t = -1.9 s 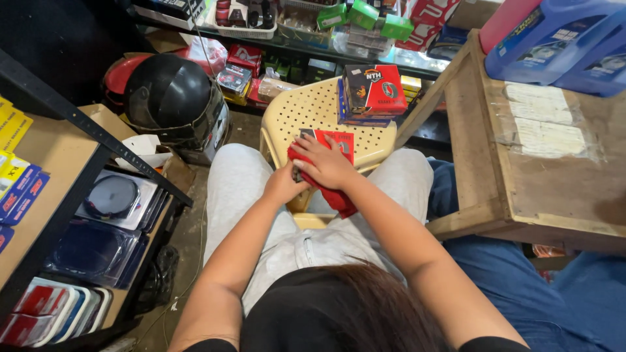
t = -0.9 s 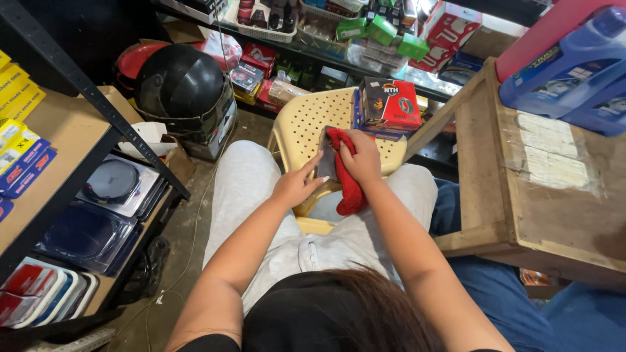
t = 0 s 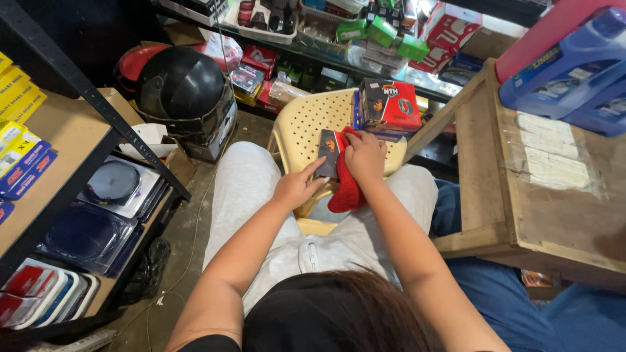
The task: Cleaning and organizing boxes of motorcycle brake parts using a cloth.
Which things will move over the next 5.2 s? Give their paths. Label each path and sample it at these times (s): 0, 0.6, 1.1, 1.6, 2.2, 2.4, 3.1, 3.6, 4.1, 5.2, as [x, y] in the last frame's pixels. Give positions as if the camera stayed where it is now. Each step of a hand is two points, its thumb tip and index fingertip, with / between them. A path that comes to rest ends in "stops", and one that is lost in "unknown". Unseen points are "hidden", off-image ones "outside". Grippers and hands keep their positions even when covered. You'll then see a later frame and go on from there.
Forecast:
red cloth: [347, 179] [354, 186] [355, 183] [352, 185] [338, 185] [336, 192] [333, 203] [347, 207] [347, 217] [353, 169]
red and black NTH brake shoe box: [340, 156] [341, 157] [341, 155] [339, 155] [320, 147] [324, 149] [336, 162] [364, 153] [328, 183] [331, 162]
left hand: [322, 182]/[323, 158] [326, 182]/[323, 160] [321, 179]/[324, 158] [317, 171]/[322, 160] [298, 151]/[287, 148] [301, 153]/[294, 152] [307, 160]/[301, 142] [324, 179]/[306, 148] [319, 177]/[307, 162] [312, 168]/[303, 180]
right hand: [350, 145]/[345, 136] [362, 151]/[359, 140] [376, 150]/[376, 140] [374, 151]/[373, 142] [361, 160]/[364, 147] [347, 165]/[357, 144] [341, 181]/[355, 155] [389, 155]/[377, 154] [347, 171]/[348, 175] [353, 145]/[373, 119]

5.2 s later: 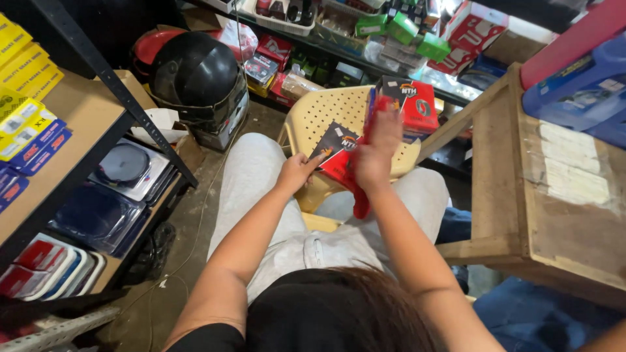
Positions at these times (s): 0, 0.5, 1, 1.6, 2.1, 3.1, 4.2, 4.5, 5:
red cloth: [363, 161] [354, 164] [340, 156] [355, 158] stops
left hand: [321, 159]/[311, 171] [308, 146]/[313, 161] [305, 151]/[309, 158] [308, 152]/[310, 159] [308, 151]/[310, 160] [299, 160]/[303, 161] [300, 165]/[306, 174] [295, 162]/[303, 176] [287, 155]/[297, 171]
right hand: [364, 136]/[386, 111] [319, 142]/[333, 120] [316, 143]/[304, 133] [317, 143]/[320, 124] [318, 138]/[321, 122] [320, 140]/[322, 124] [320, 141]/[322, 126] stops

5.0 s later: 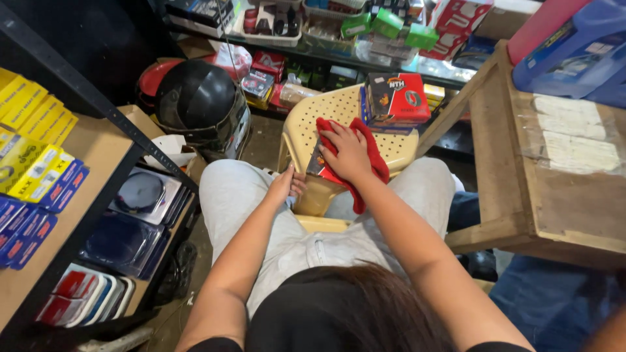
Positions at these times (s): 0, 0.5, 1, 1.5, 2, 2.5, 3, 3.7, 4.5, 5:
left hand: [291, 164]/[303, 178] [289, 163]/[302, 177] [289, 162]/[301, 175] [277, 160]/[292, 174] [243, 164]/[259, 168] [240, 166]/[255, 169] [239, 167]/[255, 169] [301, 166]/[303, 171] [315, 160]/[307, 160] [320, 162]/[309, 166]

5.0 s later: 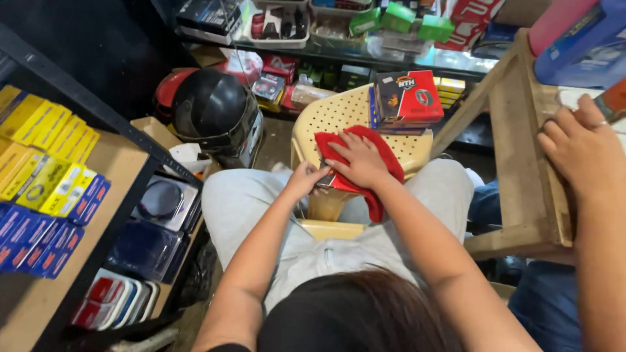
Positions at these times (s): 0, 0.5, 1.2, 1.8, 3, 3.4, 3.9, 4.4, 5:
red cloth: [364, 164] [361, 160] [364, 158] [355, 163] [371, 173] [380, 193] [373, 207] [379, 200] [390, 197]
red and black NTH brake shoe box: [345, 168] [347, 167] [351, 164] [350, 167] [352, 164] [352, 159] [350, 161] [185, 138] outside
left hand: [330, 172]/[319, 175] [326, 165]/[316, 170] [338, 164]/[327, 151] [321, 161]/[326, 161] [335, 170]/[327, 161] [327, 169]/[328, 160] [331, 168]/[330, 160] [194, 156]/[202, 157] [46, 267]/[47, 266]
right hand: [330, 165]/[330, 147] [330, 158]/[330, 140] [330, 155]/[333, 135] [322, 156]/[317, 147] [366, 164]/[365, 148] [398, 155]/[372, 154] [376, 170]/[369, 165] [378, 164]/[377, 162] [389, 162]/[385, 158]

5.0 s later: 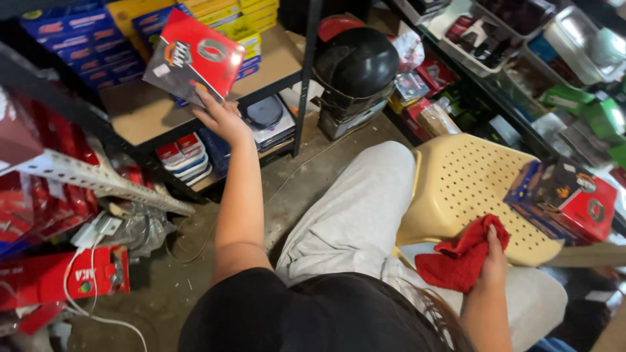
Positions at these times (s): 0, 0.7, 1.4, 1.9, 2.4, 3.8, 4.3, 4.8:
red cloth: [464, 257] [465, 256] [463, 255] [459, 251] [460, 248] [460, 239] [457, 240] [467, 241]
red and black NTH brake shoe box: [195, 59] [131, 99] [133, 98] [128, 101] [127, 98] [270, 114] stops
red and black NTH brake shoe box: [577, 200] [577, 200] [577, 200] [577, 200] [577, 200] [577, 200] [576, 186] [552, 184]
left hand: [199, 91]/[195, 90] [102, 112]/[121, 121] [144, 108]/[115, 113] [172, 107]/[159, 104] [164, 106]/[159, 108] [538, 187]/[556, 185] [529, 191]/[558, 178] [510, 186]/[525, 164]
right hand: [492, 230]/[488, 223] [494, 228]/[485, 220] [491, 229]/[481, 221] [488, 225]/[478, 218] [489, 221]/[480, 216] [485, 216]/[476, 214] [483, 212]/[474, 213] [493, 218]/[486, 215]

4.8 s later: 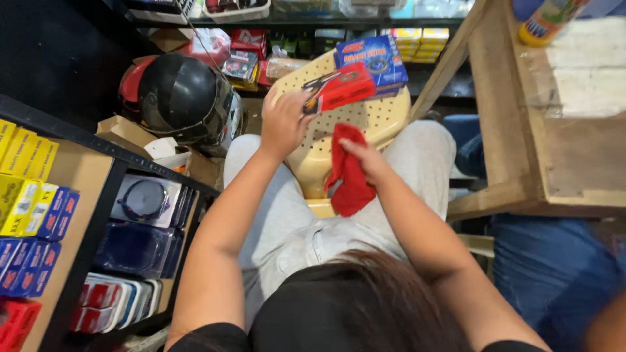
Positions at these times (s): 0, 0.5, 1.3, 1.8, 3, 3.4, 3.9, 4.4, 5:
red cloth: [349, 172] [352, 154] [326, 146] [324, 146] [334, 154] [331, 150] [330, 167] [327, 156] [323, 176]
red and black NTH brake shoe box: [337, 88] [320, 144] [316, 155] hidden [318, 149] [318, 154] [325, 133] [319, 132] [329, 136]
left hand: [318, 117]/[310, 91] [318, 179]/[314, 157] [312, 177]/[295, 144] [307, 175]/[285, 137] [309, 180]/[297, 141] [310, 179]/[296, 141] [309, 176]/[298, 140] [310, 174]/[298, 142] [310, 181]/[299, 140]
right hand: [345, 140]/[343, 139] [351, 122]/[368, 91] [299, 142]/[301, 119] [292, 157]/[291, 128] [300, 155]/[301, 130] [296, 139]/[299, 118] [312, 171]/[312, 146] [295, 149]/[305, 123] [306, 190]/[315, 156]

